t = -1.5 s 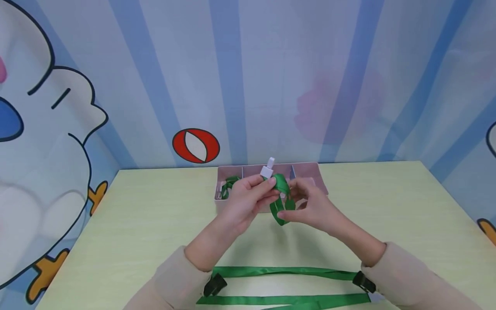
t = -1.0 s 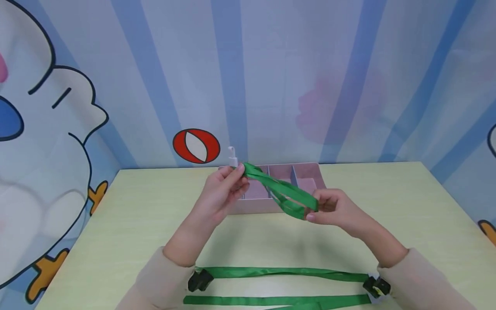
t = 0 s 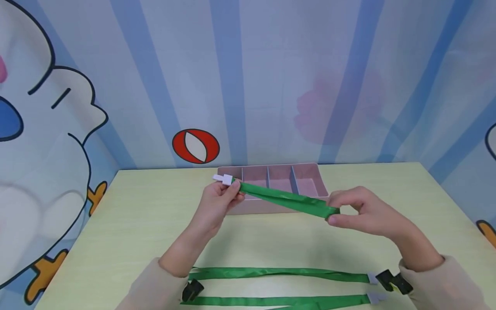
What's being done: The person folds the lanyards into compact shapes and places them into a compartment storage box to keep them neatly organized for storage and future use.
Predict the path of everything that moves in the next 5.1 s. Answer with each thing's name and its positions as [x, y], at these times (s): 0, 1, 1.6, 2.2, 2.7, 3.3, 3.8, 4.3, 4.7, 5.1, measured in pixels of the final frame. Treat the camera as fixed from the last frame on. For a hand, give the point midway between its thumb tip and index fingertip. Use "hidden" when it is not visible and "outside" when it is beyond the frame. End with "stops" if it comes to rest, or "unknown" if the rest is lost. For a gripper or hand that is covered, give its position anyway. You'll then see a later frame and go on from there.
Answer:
green lanyard with white clip: [283, 199] [298, 188] [284, 194] [280, 187] [278, 189] [283, 195] [279, 184] [279, 188] [279, 191] [282, 192]
right hand: [324, 217] [340, 170] [328, 201] [323, 185] [323, 190] [331, 205] [325, 184] [321, 189] [323, 191] [325, 192]

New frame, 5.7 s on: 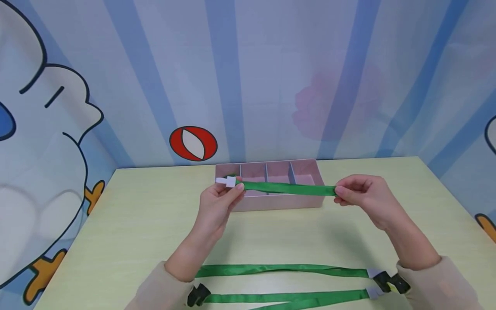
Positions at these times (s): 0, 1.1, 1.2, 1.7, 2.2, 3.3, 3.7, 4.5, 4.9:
green lanyard with white clip: [284, 189] [291, 187] [292, 187] [300, 202] [287, 193] [294, 210] [299, 217] [297, 208] [289, 201]
left hand: [241, 179] [247, 182] [248, 184] [261, 193] [244, 180] [270, 192] [286, 199] stops
right hand: [327, 187] [335, 181] [336, 180] [335, 194] [327, 195] [314, 196] [301, 200] [297, 201] [292, 198]

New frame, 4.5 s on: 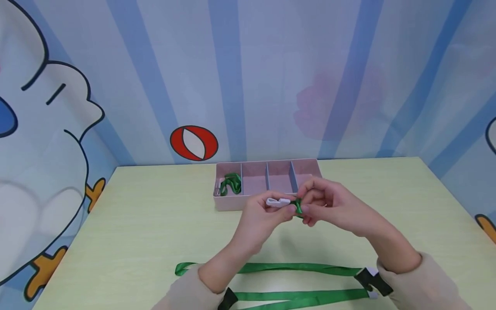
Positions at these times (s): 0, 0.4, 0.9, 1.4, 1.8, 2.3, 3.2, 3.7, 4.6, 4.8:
green lanyard with white clip: [297, 208] [290, 200] [293, 203] [293, 203] [302, 195] [297, 193] [297, 199] [296, 207] [298, 211] [297, 213]
left hand: [291, 201] [289, 198] [278, 193] [278, 194] [278, 193] [274, 190] [275, 191] [277, 196] [280, 201] [279, 203]
right hand: [297, 200] [292, 197] [294, 192] [298, 198] [310, 187] [302, 201] [301, 189] [301, 204] stops

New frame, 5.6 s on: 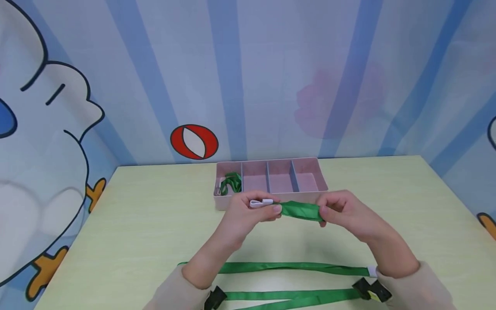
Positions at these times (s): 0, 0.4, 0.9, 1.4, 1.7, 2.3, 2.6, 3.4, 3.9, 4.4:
green lanyard with white clip: [297, 210] [295, 208] [288, 200] [289, 200] [294, 201] [296, 195] [293, 191] [288, 192] stops
left hand: [277, 201] [271, 198] [265, 193] [271, 195] [281, 196] [286, 192] [282, 190] [266, 187] [272, 191] [273, 191]
right hand: [314, 211] [314, 209] [301, 192] [304, 196] [308, 198] [303, 196] [297, 193] [303, 188] [303, 192] [291, 194]

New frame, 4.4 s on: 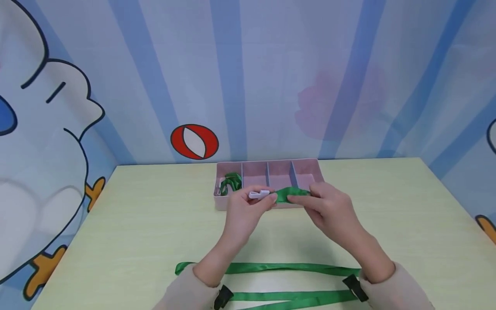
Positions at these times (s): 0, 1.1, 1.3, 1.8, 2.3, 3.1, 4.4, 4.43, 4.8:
green lanyard with white clip: [287, 195] [291, 199] [290, 196] [291, 198] [294, 206] [287, 212] [287, 207] [287, 206] [278, 199]
left hand: [273, 191] [283, 194] [285, 196] [282, 195] [282, 199] [282, 208] [281, 208] [281, 208] [274, 200]
right hand: [291, 195] [287, 192] [289, 192] [292, 194] [292, 206] [287, 207] [285, 197] [285, 195] [306, 169]

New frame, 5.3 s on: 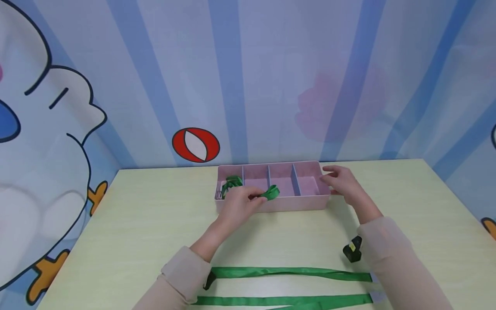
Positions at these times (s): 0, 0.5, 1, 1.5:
green lanyard with white clip: [270, 193] [264, 185] [261, 174] hidden
left hand: [266, 194] [261, 186] [259, 177] unknown

